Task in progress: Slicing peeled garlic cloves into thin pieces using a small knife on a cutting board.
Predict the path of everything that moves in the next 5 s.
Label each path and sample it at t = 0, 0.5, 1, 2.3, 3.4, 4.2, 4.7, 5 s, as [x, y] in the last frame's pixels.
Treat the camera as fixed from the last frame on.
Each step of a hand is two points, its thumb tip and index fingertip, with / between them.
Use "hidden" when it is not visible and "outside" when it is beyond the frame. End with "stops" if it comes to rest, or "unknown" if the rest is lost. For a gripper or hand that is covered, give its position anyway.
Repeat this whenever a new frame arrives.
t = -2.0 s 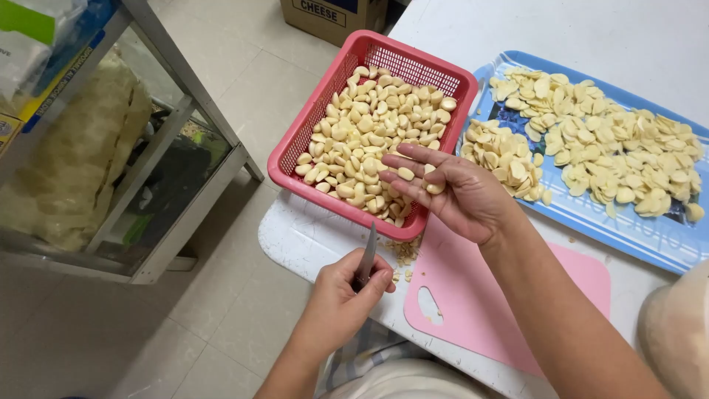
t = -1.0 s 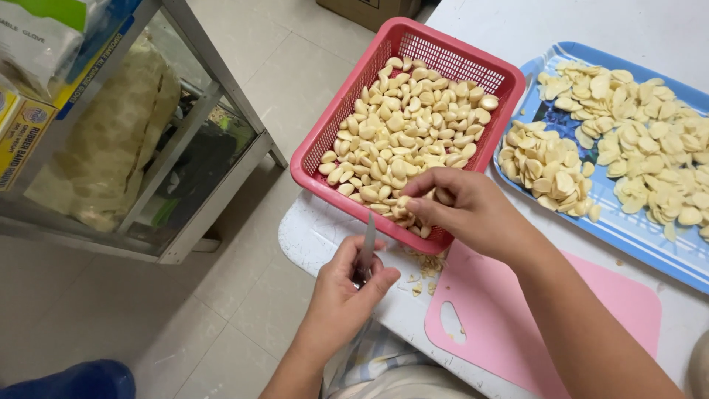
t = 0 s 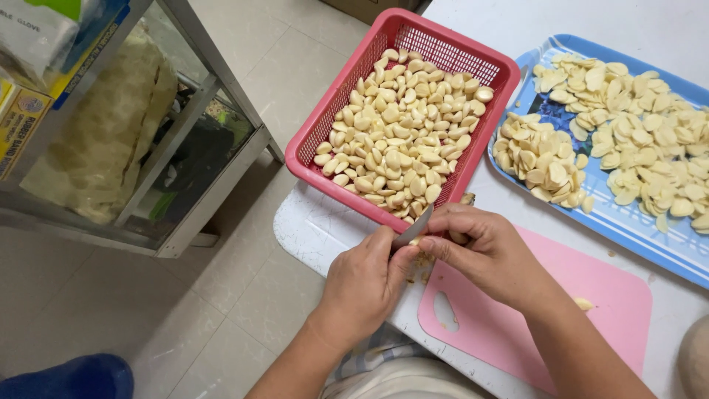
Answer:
small knife with green handle: [403, 237] [410, 251] [418, 257] [444, 244] [438, 264] [419, 259] [473, 275] [463, 264]
wedge-shaped peeled garlic clove: hidden hidden [474, 213] [461, 246] [487, 264] [573, 290] [546, 284] [576, 294]
small peeled garlic clove: hidden hidden [485, 232] [483, 265] hidden hidden hidden hidden
left hand: [412, 250]/[391, 255] [418, 260]/[401, 264] [424, 267]/[405, 268] [452, 263]/[441, 254] [444, 273]/[415, 285] [438, 264]/[408, 267] [478, 287]/[469, 278] [466, 277]/[461, 266]
right hand: [420, 244]/[414, 241] [431, 201]/[420, 182] [480, 230]/[452, 185] [473, 236]/[459, 234] [502, 262]/[487, 248] [590, 301]/[577, 267] [551, 292]/[558, 275] [593, 290]/[585, 280]

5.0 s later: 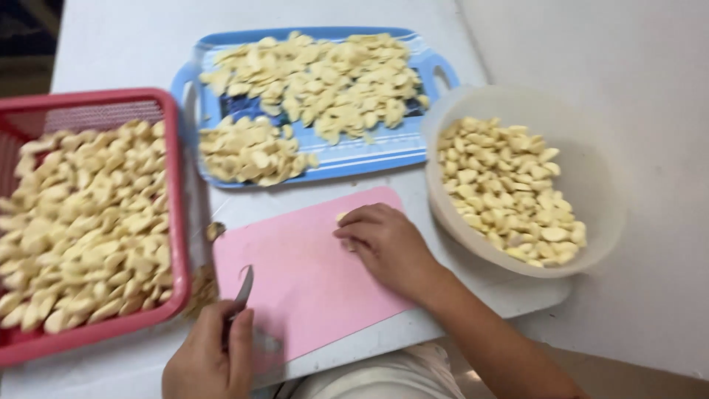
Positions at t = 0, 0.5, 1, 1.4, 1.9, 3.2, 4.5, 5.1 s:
small knife with green handle: [237, 305] [242, 296] [258, 294] [312, 281] [293, 284] [212, 312] [250, 309] [249, 309]
plump peeled garlic clove: hidden hidden [503, 201] [459, 231] [316, 266] [305, 266] [278, 296] [293, 293]
left hand: [244, 316]/[242, 306] [250, 306]/[247, 299] [265, 304]/[262, 297] [311, 300]/[318, 283] [303, 292]/[292, 296] [226, 311]/[215, 337] [258, 316]/[250, 332] [255, 310]/[246, 338]
right hand: [343, 240]/[335, 236] [517, 193]/[494, 182] [503, 219]/[488, 202] [475, 238]/[452, 222] [325, 275]/[314, 259] [310, 276]/[297, 251] [276, 292]/[271, 284] [277, 287]/[268, 279]

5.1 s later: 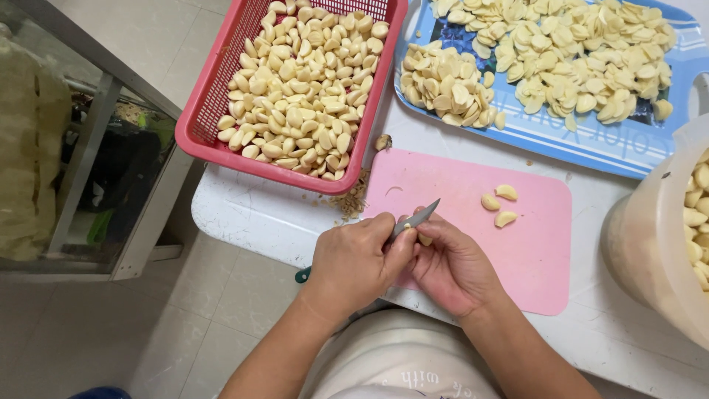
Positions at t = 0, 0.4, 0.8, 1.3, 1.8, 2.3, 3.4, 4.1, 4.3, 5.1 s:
small knife with green handle: [401, 227] [358, 202] [338, 219] [405, 221] [325, 174] [311, 151] [418, 206] [542, 250] [540, 246] [427, 152]
plump peeled garlic clove: [424, 237] [425, 223] [426, 216] [434, 211] [467, 206] [499, 201] stops
oval peeled garlic clove: hidden hidden hidden hidden hidden hidden outside [525, 255] [515, 252] [530, 244]
left hand: [409, 231]/[384, 250] [361, 209]/[345, 226] [352, 218]/[330, 226] [424, 241]/[408, 223] [343, 177]/[328, 175] [328, 155]/[310, 153] [415, 224]/[416, 201] [529, 271]/[559, 222] [529, 272]/[555, 221] [423, 160]/[440, 131]
right hand: [418, 223]/[413, 212] [446, 226]/[410, 191] [438, 234]/[412, 193] [442, 208]/[410, 196] [488, 210]/[482, 182] outside/[702, 208] outside [530, 260]/[514, 224] [518, 258]/[510, 230] [524, 234]/[514, 212]

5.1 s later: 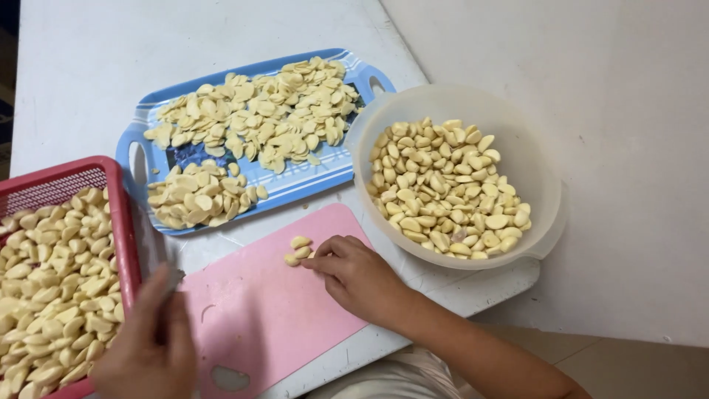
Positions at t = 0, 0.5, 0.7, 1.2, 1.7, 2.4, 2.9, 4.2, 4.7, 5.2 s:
small knife with green handle: [170, 288] [86, 327] [82, 329] [169, 308] [291, 264] [273, 259] [260, 272] [249, 303] [259, 308] [281, 287]
oval peeled garlic clove: [319, 281] [304, 283] stops
handful of peeled garlic cloves: hidden hidden hidden hidden hidden [477, 159] [420, 219] [276, 260] stops
left hand: [176, 294]/[166, 268] [106, 327]/[80, 288] [107, 320]/[68, 293] [188, 316]/[160, 281] [344, 258]/[318, 241] [286, 263]/[271, 271] [280, 286]/[261, 271] [246, 329]/[244, 283] [257, 331]/[250, 287] [285, 306]/[277, 266]
right hand: [325, 270]/[303, 262] [463, 133]/[440, 121] [481, 143]/[465, 131] [451, 177]/[459, 155] [442, 175]/[450, 158] [458, 168]/[458, 173] [394, 227]/[391, 229] [361, 254]/[340, 232] [338, 255]/[326, 231] [322, 296]/[318, 275]

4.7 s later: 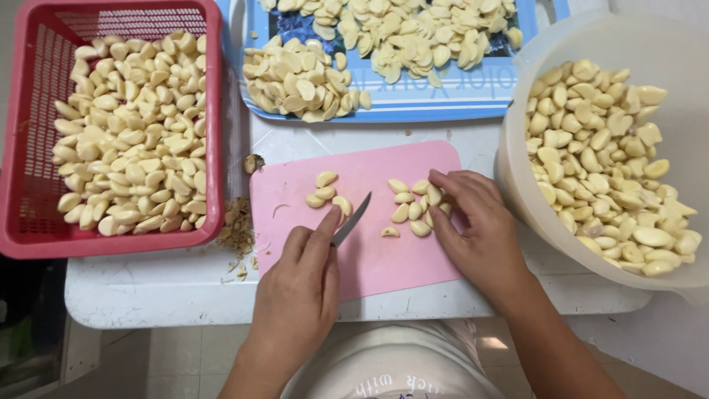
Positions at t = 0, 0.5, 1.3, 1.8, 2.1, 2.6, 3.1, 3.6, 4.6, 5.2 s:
small knife with green handle: [339, 236] [384, 228] [373, 241] [357, 260] [311, 249] [295, 232] [242, 215] [220, 235] [333, 210] [364, 219]
peeled garlic clove: hidden [401, 235] [378, 255] [359, 274] [354, 255] [345, 221] stops
peeled garlic clove: hidden hidden hidden hidden hidden hidden [416, 197] [410, 219] hidden hidden
left hand: [330, 259]/[336, 211] [381, 250]/[387, 203] [369, 265]/[370, 221] [346, 279]/[353, 246] [309, 264]/[311, 230] [292, 249]/[293, 216] [239, 235]/[239, 200] [228, 251]/[214, 217] [338, 225]/[331, 210] [367, 239]/[362, 189]
right hand: [436, 208]/[434, 176] [407, 247]/[410, 222] [385, 259]/[384, 252] [359, 274]/[353, 263] [348, 236]/[336, 228] [424, 195]/[416, 177] [427, 197]/[413, 183] [414, 209]/[410, 206] [442, 198]/[431, 180] [420, 211]/[412, 192]

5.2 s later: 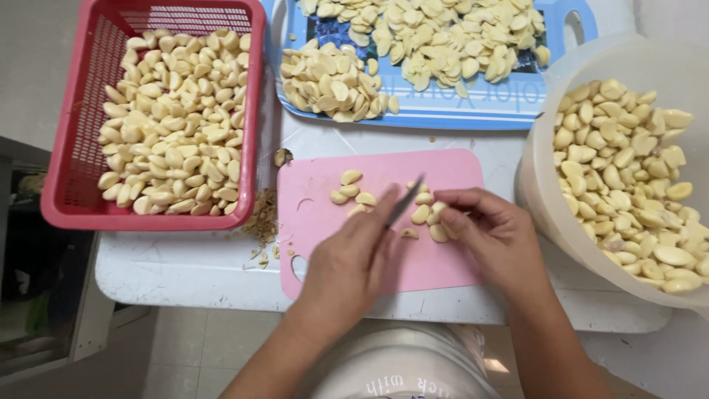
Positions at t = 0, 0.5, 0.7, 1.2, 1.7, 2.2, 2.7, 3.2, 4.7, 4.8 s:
small knife with green handle: [393, 217] [408, 232] [408, 237] [303, 224] [271, 228] [397, 247] [366, 261] [352, 268] [290, 252] [297, 254]
peeled garlic clove: [440, 208] [413, 242] [408, 248] [364, 214] [375, 166] stops
peeled garlic clove: hidden hidden hidden hidden [449, 226] [422, 251] [375, 271] hidden [361, 201] [361, 201]
left hand: [393, 237]/[394, 188] [407, 256]/[411, 208] [403, 257]/[407, 216] [300, 236]/[304, 209] [268, 248]/[271, 211] [399, 264]/[405, 220] [367, 280]/[371, 237] [346, 283]/[352, 251] [297, 264]/[290, 235] [303, 265]/[299, 236]
right hand: [445, 215]/[438, 196] [418, 245]/[411, 240] [412, 248]/[404, 236] [366, 223]/[357, 209] [454, 238]/[449, 223] [428, 261]/[420, 241] [380, 276]/[369, 270] [358, 276]/[345, 269] [463, 181]/[450, 170] [470, 174]/[451, 172]

